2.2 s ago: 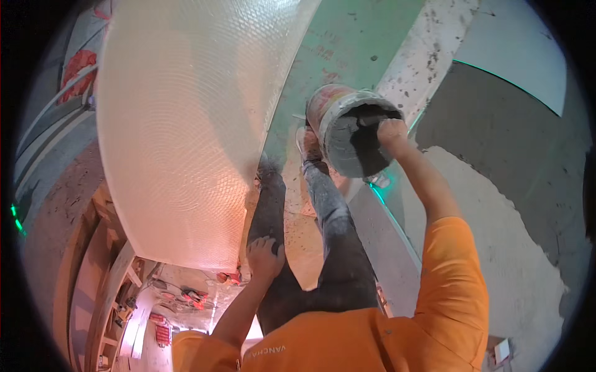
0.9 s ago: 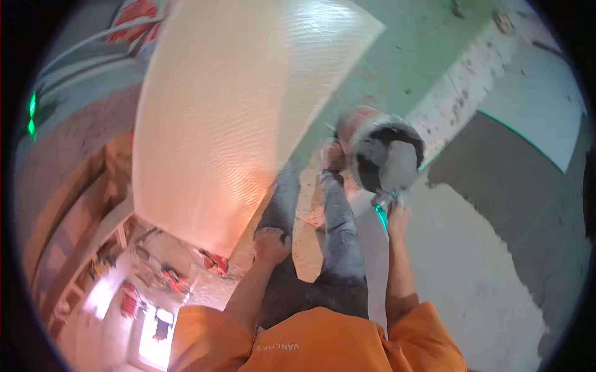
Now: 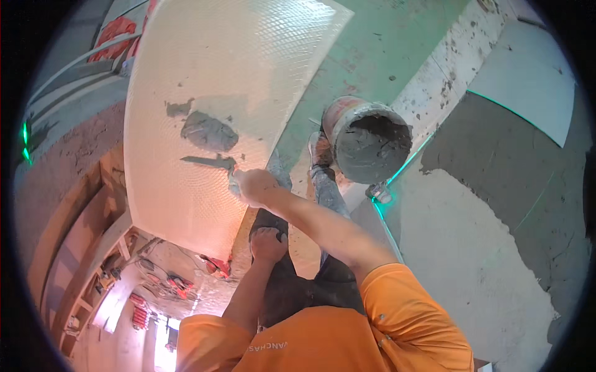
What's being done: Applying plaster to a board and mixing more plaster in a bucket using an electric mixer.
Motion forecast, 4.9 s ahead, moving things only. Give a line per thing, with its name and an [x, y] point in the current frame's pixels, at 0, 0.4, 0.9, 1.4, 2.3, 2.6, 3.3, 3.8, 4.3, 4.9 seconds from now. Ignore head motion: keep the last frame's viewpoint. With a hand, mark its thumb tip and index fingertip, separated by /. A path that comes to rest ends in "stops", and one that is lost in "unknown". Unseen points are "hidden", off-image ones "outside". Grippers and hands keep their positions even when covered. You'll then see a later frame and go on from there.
plaster bucket with red label: [366, 139] [366, 139] [366, 139] [366, 139] [366, 191] [319, 247] [174, 209] [152, 220] [141, 233] [141, 243]
metal trowel: [216, 165] [332, 172] [366, 202] [372, 201] [407, 264] [423, 245] [404, 205] [193, 185] [165, 174] [164, 225]
left hand: [282, 235]/[276, 233] [280, 234]/[274, 233] [281, 235]/[274, 234] [316, 113]/[315, 121] [357, 186]/[344, 187] [226, 243]/[246, 243] [146, 244]/[151, 234] [141, 231]/[148, 224] [132, 247]/[140, 242] [136, 263]/[143, 262]
right hand: [236, 186]/[241, 181] [338, 196]/[345, 194] [367, 223]/[375, 218] [368, 219]/[366, 220] [404, 267]/[394, 266] [419, 248]/[409, 250] [401, 226]/[402, 220] [238, 216]/[232, 182] [174, 179]/[178, 172] [167, 228]/[172, 214]

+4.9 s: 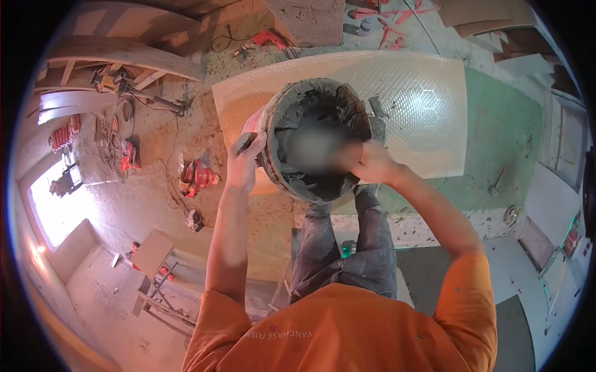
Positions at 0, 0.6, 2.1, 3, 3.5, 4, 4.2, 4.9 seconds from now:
plaster bucket with red label: [311, 139] [322, 132] [327, 125] [326, 137] [313, 138] [311, 138] [310, 140] [316, 144]
metal trowel: [331, 152] [405, 132] [400, 118] [324, 139] [364, 142] [376, 128] [337, 109] [324, 157]
left hand: [260, 132]/[265, 140] [280, 120]/[282, 127] [293, 108]/[292, 109] [298, 126]/[297, 135] [259, 126]/[265, 132] [267, 125]/[271, 130] [286, 124]/[285, 132] [280, 125]/[281, 130]
right hand: [341, 161]/[344, 155] [417, 158]/[420, 154] [423, 142]/[428, 141] [328, 153]/[332, 150] [387, 166]/[387, 158] [398, 150]/[402, 144] [355, 129]/[355, 124] [344, 166]/[346, 164]

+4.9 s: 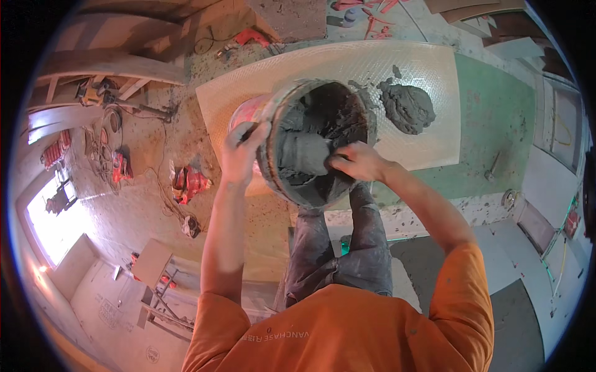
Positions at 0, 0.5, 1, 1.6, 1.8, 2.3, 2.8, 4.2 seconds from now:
plaster bucket with red label: [305, 141] [305, 130] [312, 132] [311, 141] [300, 137] [304, 137] [308, 141] [294, 148]
metal trowel: [315, 154] [417, 123] [321, 119] [306, 156] [362, 135] [362, 128] [315, 146] [354, 103]
left hand: [266, 125]/[267, 130] [250, 107]/[257, 112] [293, 117]/[291, 123] [261, 129]/[265, 133] [241, 124]/[248, 127] [248, 123]/[255, 127] [289, 137]/[286, 141] [222, 161]/[234, 152]
right hand: [336, 163]/[338, 160] [416, 139]/[423, 140] [325, 132]/[330, 131] [332, 164]/[336, 161] [385, 160]/[387, 156] [388, 147]/[393, 141] [318, 157]/[325, 154] [364, 115]/[368, 118]

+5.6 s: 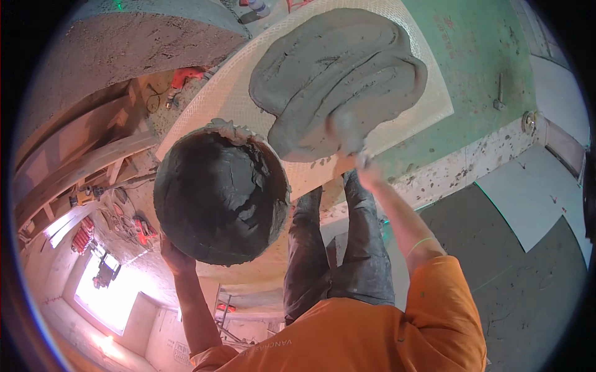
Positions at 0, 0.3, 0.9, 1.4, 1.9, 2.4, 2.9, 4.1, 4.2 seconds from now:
plaster bucket with red label: [222, 193] [225, 190] [229, 198] [229, 197] [236, 186] [245, 188] [246, 190] [238, 188] [240, 188]
metal trowel: [349, 138] [353, 126] [293, 109] [388, 113] [359, 189] [311, 176] [256, 174] [261, 166] [254, 173]
left hand: [163, 229]/[171, 213] [166, 225]/[174, 209] [172, 239]/[178, 221] [173, 241]/[180, 225] [178, 237]/[184, 221] [190, 241]/[195, 236] [210, 233]/[215, 232] [176, 224]/[184, 223] [178, 223]/[186, 223]
right hand: [361, 155]/[366, 156] [359, 130]/[365, 123] [301, 124]/[306, 120] [397, 137]/[401, 137] [372, 198]/[380, 191] [343, 199]/[344, 183] [265, 186]/[266, 179] [304, 184]/[307, 169] [296, 187]/[296, 173]

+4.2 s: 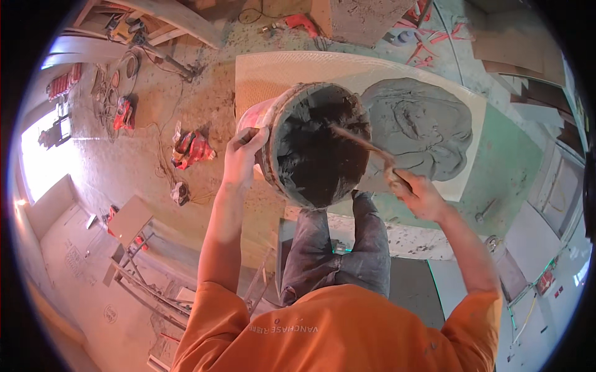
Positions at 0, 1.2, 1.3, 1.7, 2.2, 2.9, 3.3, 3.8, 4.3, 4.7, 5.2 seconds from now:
plaster bucket with red label: [307, 144] [302, 154] [304, 155] [305, 153] [254, 158] [242, 158] [250, 154] stops
metal trowel: [367, 147] [306, 152] [308, 155] [318, 172] [422, 140] [330, 161] [335, 168] [431, 173] [348, 105] [467, 135] [347, 166]
left hand: [259, 130]/[265, 136] [271, 158]/[271, 161] [275, 159]/[274, 162] [250, 152]/[254, 155] [196, 157]/[206, 149] [194, 158]/[210, 149] [204, 179]/[222, 171] [278, 219]/[275, 217] [315, 224]/[307, 212] [315, 223]/[307, 212] [315, 219]/[308, 207]
right hand: [399, 179]/[400, 170] [308, 158]/[316, 153] [306, 165]/[314, 161] [342, 183]/[345, 181] [414, 166]/[421, 167] [350, 193]/[356, 187] [356, 186]/[360, 181] [431, 170]/[425, 174] [356, 110]/[358, 119] [460, 134]/[458, 143] [353, 174]/[356, 171]

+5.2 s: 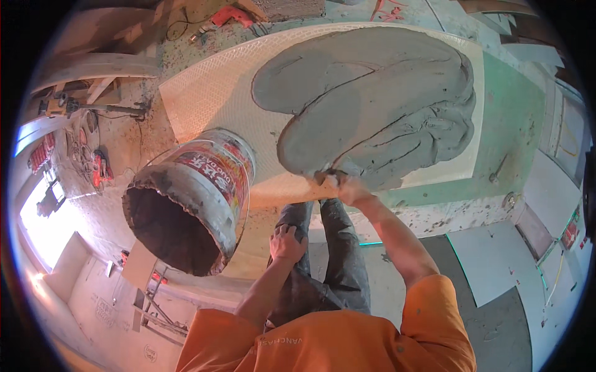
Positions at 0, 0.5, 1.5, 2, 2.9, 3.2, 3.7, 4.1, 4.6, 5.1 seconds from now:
metal trowel: [322, 169] [361, 187] [404, 156] [453, 168] [456, 188] [459, 135] [443, 72] [285, 109] [312, 159] [262, 258]
left hand: [303, 239]/[292, 227] [301, 239]/[291, 227] [290, 240]/[281, 228] [295, 241]/[285, 228] [295, 238]/[288, 226] [300, 239]/[291, 226] [305, 241]/[295, 230] [310, 240]/[301, 229] [306, 244]/[295, 225] [268, 268]/[261, 255]
right hand: [332, 178]/[336, 171] [364, 196]/[364, 195] [420, 169]/[410, 176] [443, 185]/[439, 190] [448, 197]/[442, 203] [452, 140]/[443, 143] [447, 88]/[440, 99] [302, 128]/[311, 139] [330, 164]/[334, 158] [280, 155]/[273, 159]

